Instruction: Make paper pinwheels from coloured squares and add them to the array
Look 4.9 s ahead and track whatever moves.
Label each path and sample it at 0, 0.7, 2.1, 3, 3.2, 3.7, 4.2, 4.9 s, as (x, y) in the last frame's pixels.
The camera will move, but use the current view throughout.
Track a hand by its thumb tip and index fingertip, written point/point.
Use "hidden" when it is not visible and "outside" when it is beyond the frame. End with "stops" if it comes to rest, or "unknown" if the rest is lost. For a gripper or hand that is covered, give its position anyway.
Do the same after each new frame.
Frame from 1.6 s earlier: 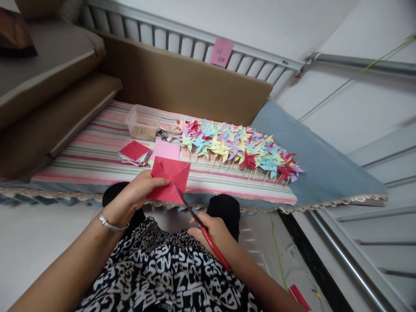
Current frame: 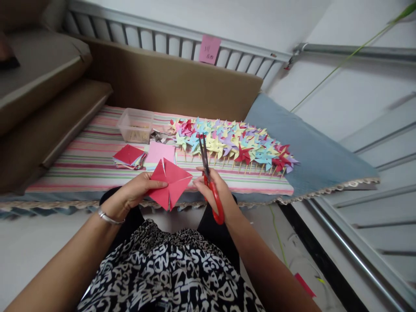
red paper square: (169, 184) (165, 181) (166, 181) (168, 181) (168, 181) (166, 181) (164, 178) (181, 186)
red-handled scissors: (209, 179) (205, 229) (204, 228) (204, 227) (204, 228) (202, 227) (203, 230) (194, 187)
left hand: (170, 185)/(170, 183) (165, 182)/(166, 177) (166, 183)/(167, 178) (169, 183)/(167, 179) (169, 182)/(167, 179) (167, 183)/(165, 181) (166, 180)/(163, 178) (186, 187)/(183, 184)
right hand: (195, 184)/(195, 171) (191, 230)/(190, 238) (190, 229)/(188, 235) (191, 230)/(191, 236) (190, 232)/(190, 235) (189, 230)/(189, 235) (191, 234)/(192, 233) (187, 198)/(191, 179)

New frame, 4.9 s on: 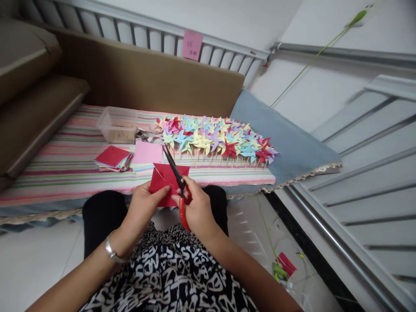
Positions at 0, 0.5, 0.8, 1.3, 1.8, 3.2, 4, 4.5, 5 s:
red paper square: (168, 185) (171, 185) (169, 185) (160, 190) (169, 184) (146, 183) (151, 183) stops
red-handled scissors: (181, 185) (185, 186) (184, 186) (202, 180) (194, 176) (190, 223) (189, 224) (191, 224) (192, 227)
left hand: (173, 186)/(170, 182) (174, 187)/(171, 184) (172, 186)/(170, 183) (162, 193)/(161, 190) (153, 176)/(155, 177) (148, 183)/(147, 178) (152, 184)/(151, 182) (155, 184)/(153, 181) (151, 182)/(149, 179)
right hand: (175, 197)/(178, 177) (180, 194)/(181, 178) (180, 195)/(180, 179) (189, 185)/(195, 170) (181, 183)/(184, 169) (179, 229)/(176, 229) (177, 230)/(176, 230) (179, 229)/(178, 233) (180, 233)/(180, 235)

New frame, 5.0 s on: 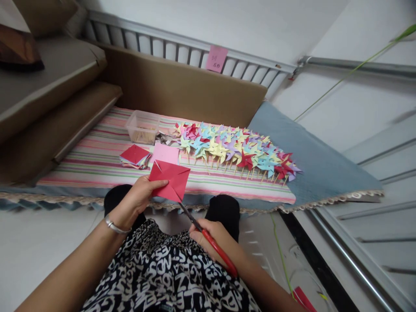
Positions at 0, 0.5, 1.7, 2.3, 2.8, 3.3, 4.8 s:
red paper square: (169, 181) (173, 198) (164, 185) (167, 188) (167, 188) (160, 184) (167, 189)
red-handled scissors: (203, 231) (215, 204) (202, 227) (200, 226) (200, 226) (206, 235) (207, 226)
left hand: (170, 181)/(168, 178) (173, 197)/(173, 195) (166, 185)/(165, 180) (169, 188)/(168, 186) (170, 188)/(169, 187) (163, 183)/(162, 182) (171, 189)/(170, 184)
right hand: (192, 235)/(191, 237) (201, 207)/(202, 192) (190, 229)/(187, 224) (186, 229)/(186, 231) (187, 229)/(188, 233) (210, 244)/(199, 239) (196, 231)/(194, 224)

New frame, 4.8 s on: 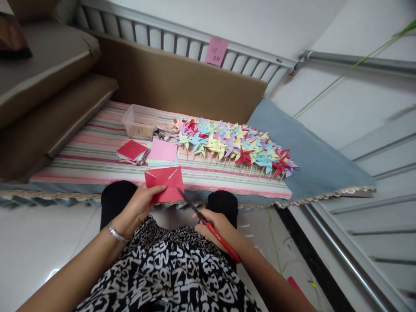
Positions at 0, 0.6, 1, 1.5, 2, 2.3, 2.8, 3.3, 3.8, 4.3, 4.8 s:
red paper square: (166, 185) (166, 186) (166, 186) (160, 182) (135, 173) (133, 173) (155, 176) (165, 181) (176, 173) (168, 185) (167, 185)
red-handled scissors: (206, 222) (204, 221) (204, 220) (200, 222) (175, 170) (162, 159) (165, 157) stops
left hand: (169, 185)/(169, 180) (169, 185)/(170, 181) (169, 185)/(170, 180) (161, 182)/(162, 178) (136, 174)/(135, 173) (133, 175)/(135, 173) (154, 175)/(157, 172) (165, 181)/(168, 178) (168, 186)/(166, 179) (153, 180)/(168, 180) (167, 187)/(166, 187)
right hand: (195, 227)/(192, 220) (194, 226)/(194, 228) (193, 226)/(194, 230) (197, 230)/(194, 229) (176, 175)/(176, 167) (166, 163)/(167, 157) (165, 163)/(163, 165) (180, 168)/(180, 165) (186, 164)/(187, 166) (174, 203)/(171, 203) (173, 200)/(168, 201)

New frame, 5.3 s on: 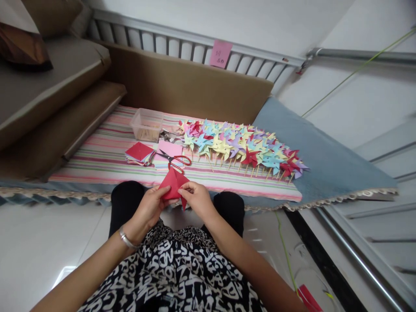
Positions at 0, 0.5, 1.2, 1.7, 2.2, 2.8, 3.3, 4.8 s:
red paper square: (174, 185) (172, 185) (178, 192) (180, 192) (180, 187) (173, 186) (176, 187) (176, 189)
left hand: (173, 187)/(175, 187) (177, 187)/(175, 184) (179, 194)/(175, 185) (181, 193)/(176, 183) (179, 189)/(178, 187) (174, 186)/(172, 184) (178, 188)/(176, 186) (182, 194)/(180, 192)
right hand: (179, 190)/(179, 192) (178, 189)/(180, 191) (178, 191)/(177, 172) (180, 193)/(177, 173) (179, 185)/(182, 172) (193, 197)/(186, 184) (189, 200)/(185, 200) (184, 194)/(182, 191)

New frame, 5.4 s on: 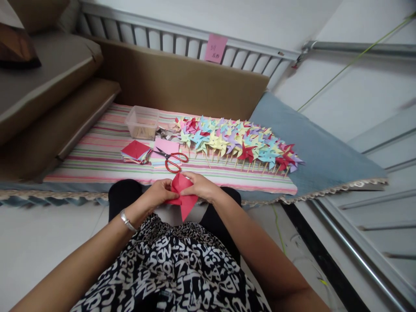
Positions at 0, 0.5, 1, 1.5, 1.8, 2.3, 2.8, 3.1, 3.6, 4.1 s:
red paper square: (181, 193) (185, 185) (179, 183) (172, 183) (173, 183) (176, 186) (175, 188) (175, 188) (177, 189) (181, 197)
left hand: (183, 196)/(181, 189) (176, 184)/(173, 177) (180, 183)/(178, 184) (171, 181)/(167, 182) (173, 182)/(169, 183) (178, 187)/(175, 186) (179, 189)/(177, 188) (180, 188)/(178, 189) unknown
right hand: (180, 194)/(176, 178) (183, 183)/(184, 170) (178, 180)/(181, 171) (189, 196)/(185, 181) (188, 193)/(181, 190) (181, 191)/(179, 192) (180, 189)/(181, 192) (181, 189)/(181, 192) (184, 187)/(184, 179) (183, 195)/(176, 186)

